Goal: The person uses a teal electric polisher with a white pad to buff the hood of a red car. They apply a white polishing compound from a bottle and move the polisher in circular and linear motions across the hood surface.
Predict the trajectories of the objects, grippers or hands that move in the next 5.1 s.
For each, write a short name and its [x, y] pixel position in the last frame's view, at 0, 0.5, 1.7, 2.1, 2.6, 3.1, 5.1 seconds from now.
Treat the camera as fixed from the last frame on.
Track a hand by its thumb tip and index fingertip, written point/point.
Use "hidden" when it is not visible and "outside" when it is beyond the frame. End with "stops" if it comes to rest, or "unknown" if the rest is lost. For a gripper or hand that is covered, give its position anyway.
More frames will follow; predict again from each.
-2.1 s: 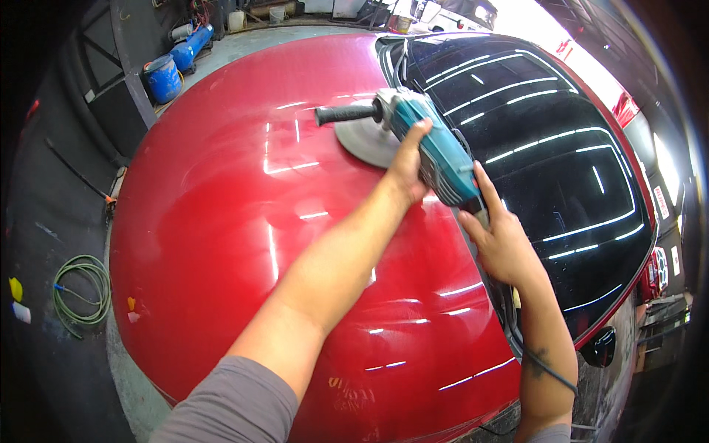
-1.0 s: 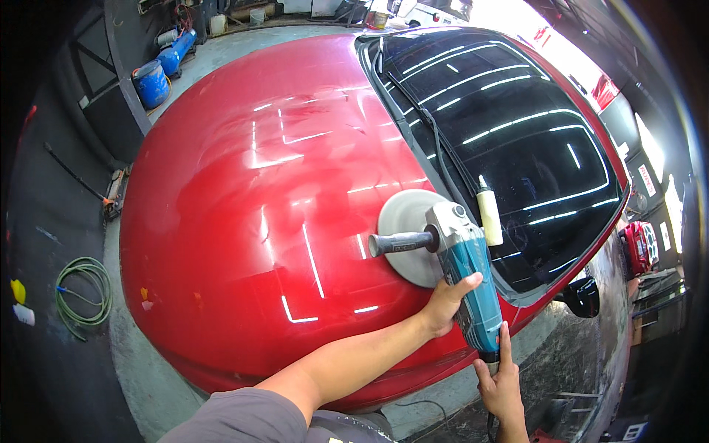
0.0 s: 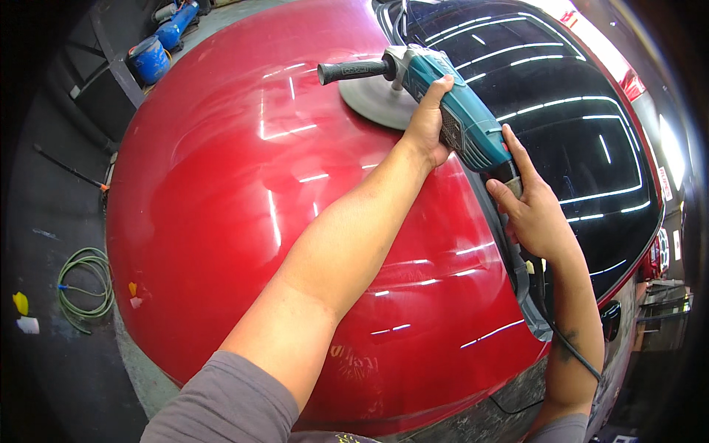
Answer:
teal electric polisher: [435, 93] [500, 237] [427, 107] [331, 104] [204, 172] [454, 202] [281, 364]
left hand: [449, 76]/[464, 90] [523, 261]/[525, 254] [435, 101]/[454, 112] [333, 96]/[366, 98] [196, 174]/[241, 153] [464, 204]/[478, 206] [260, 363]/[311, 340]
right hand: [495, 191]/[506, 136] [515, 372]/[553, 319] [463, 223]/[492, 161] [386, 226]/[408, 142] [278, 283]/[267, 206] [450, 339]/[512, 279] outside/[338, 398]

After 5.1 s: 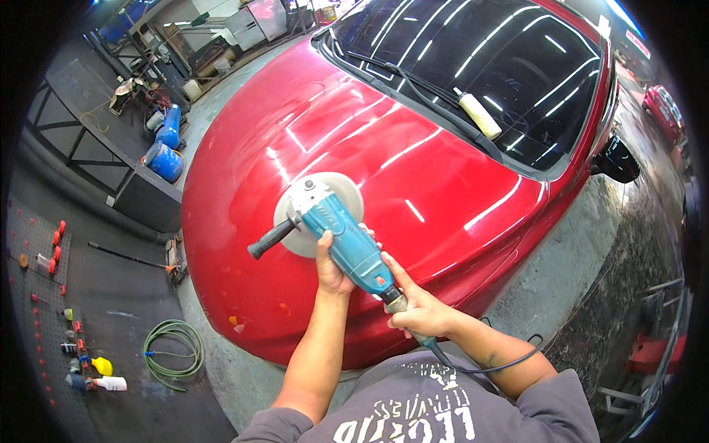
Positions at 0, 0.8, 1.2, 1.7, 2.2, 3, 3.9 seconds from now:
teal electric polisher: [335, 229] [330, 253] [470, 189] [425, 209] [333, 242] [386, 193] [314, 229]
left hand: [322, 234]/[353, 221] [324, 266]/[351, 245] [466, 184]/[485, 195] [425, 212]/[448, 219] [326, 253]/[356, 237] [389, 200]/[414, 193] [324, 229]/[327, 221]
right hand: [391, 324]/[384, 254] [405, 341]/[388, 278] [486, 301]/[507, 235] [458, 330]/[473, 257] [399, 341]/[390, 273] [439, 290]/[449, 234] [405, 282]/[387, 238]

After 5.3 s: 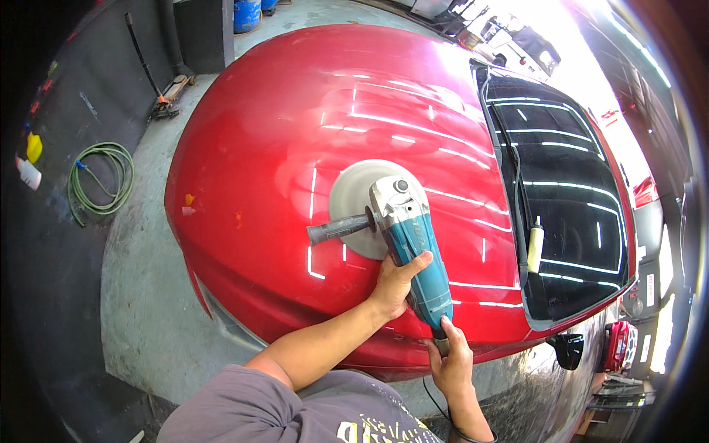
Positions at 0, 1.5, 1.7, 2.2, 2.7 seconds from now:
teal electric polisher: [410, 236] [388, 119] [400, 108] [444, 114] [502, 147]
left hand: [429, 255]/[420, 243] [281, 267]/[270, 253] [275, 264]/[253, 244] [274, 264]/[251, 243] [270, 261]/[248, 241]
right hand: [429, 342]/[443, 317] [436, 195]/[447, 149] [439, 175]/[451, 132] [471, 179]/[487, 141] [510, 207]/[531, 175]

